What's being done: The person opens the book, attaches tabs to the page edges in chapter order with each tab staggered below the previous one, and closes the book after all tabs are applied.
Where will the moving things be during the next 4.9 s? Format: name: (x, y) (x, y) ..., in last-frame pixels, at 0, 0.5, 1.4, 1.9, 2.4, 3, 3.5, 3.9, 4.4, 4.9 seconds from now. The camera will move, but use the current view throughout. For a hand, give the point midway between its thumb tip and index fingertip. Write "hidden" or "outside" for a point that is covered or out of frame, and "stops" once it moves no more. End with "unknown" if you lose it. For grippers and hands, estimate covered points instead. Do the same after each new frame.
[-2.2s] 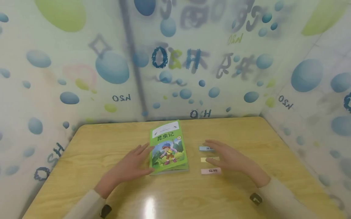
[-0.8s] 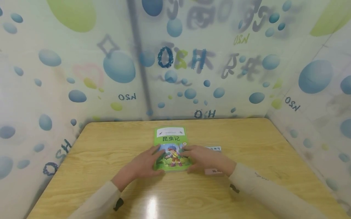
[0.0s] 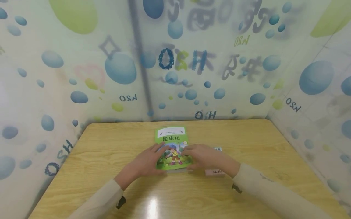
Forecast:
green-covered illustrated book: (173, 149) (174, 148) (174, 148) (173, 148) (169, 148) (162, 147) (159, 147) (158, 148) stops
left hand: (165, 160) (164, 159) (160, 155) (158, 152) (149, 146) (133, 142) (127, 144) (131, 148) (152, 158) (159, 157)
right hand: (181, 163) (190, 152) (192, 157) (182, 163) (181, 165) (181, 165) (181, 165) (181, 165) (181, 165) (185, 165)

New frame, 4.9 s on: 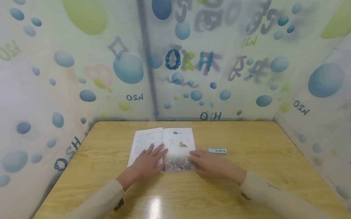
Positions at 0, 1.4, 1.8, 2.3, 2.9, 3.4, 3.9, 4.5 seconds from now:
left hand: (164, 156) (160, 155) (161, 155) (170, 159) (167, 158) (164, 157) (159, 155) (138, 150)
right hand: (189, 165) (186, 167) (188, 164) (188, 159) (194, 153) (192, 162) (188, 161) (187, 162)

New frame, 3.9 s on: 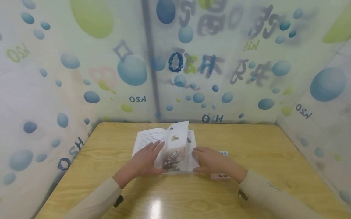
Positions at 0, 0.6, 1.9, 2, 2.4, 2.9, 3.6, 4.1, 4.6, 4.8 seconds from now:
left hand: (161, 156) (140, 151) (151, 154) (155, 154) (164, 157) (163, 157) (161, 152) (162, 150) (163, 141) (163, 138)
right hand: (190, 163) (189, 164) (184, 165) (184, 165) (186, 166) (188, 167) (188, 169) (180, 168) stops

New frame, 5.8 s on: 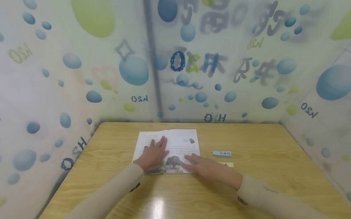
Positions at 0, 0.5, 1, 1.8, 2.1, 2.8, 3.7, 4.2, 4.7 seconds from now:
pad of blue sticky tabs: (222, 153) (222, 153) (222, 153) (222, 153) (222, 153) (222, 153) (218, 148) (212, 151) (206, 151)
left hand: (165, 146) (165, 156) (163, 162) (167, 161) (168, 162) unknown
right hand: (183, 169) (183, 168) (184, 168) (203, 155) (217, 152) (219, 156) (215, 151) (209, 154) (203, 155)

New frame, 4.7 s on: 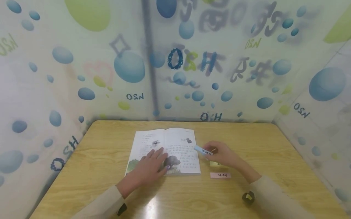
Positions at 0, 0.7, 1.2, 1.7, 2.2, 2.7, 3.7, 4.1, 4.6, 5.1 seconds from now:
pad of blue sticky tabs: (203, 151) (194, 152) (191, 154) (188, 155) stops
left hand: (165, 161) (182, 152) (186, 155) (182, 156) stops
right hand: (200, 154) (191, 155) (187, 156) stops

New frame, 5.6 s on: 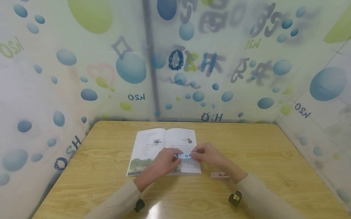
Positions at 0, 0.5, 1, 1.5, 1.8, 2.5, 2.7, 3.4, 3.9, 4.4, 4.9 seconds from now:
pad of blue sticky tabs: (186, 156) (186, 156) (186, 157) (186, 157) (186, 158) (187, 157) (186, 157) (186, 157) (184, 159) (187, 173) (188, 183)
single blue sticky tab: (187, 155) (186, 155) (186, 155) (186, 155) (186, 155) (185, 154) (185, 154) (185, 152) (196, 140) (207, 138) (209, 140)
left hand: (180, 158) (179, 159) (180, 158) (179, 158) (179, 159) (181, 159) (180, 159) (179, 161) (177, 160) (180, 174) (181, 183)
right hand: (187, 156) (186, 155) (186, 155) (186, 154) (187, 155) (185, 153) (184, 153) (185, 152) (199, 141) (208, 138) (210, 140)

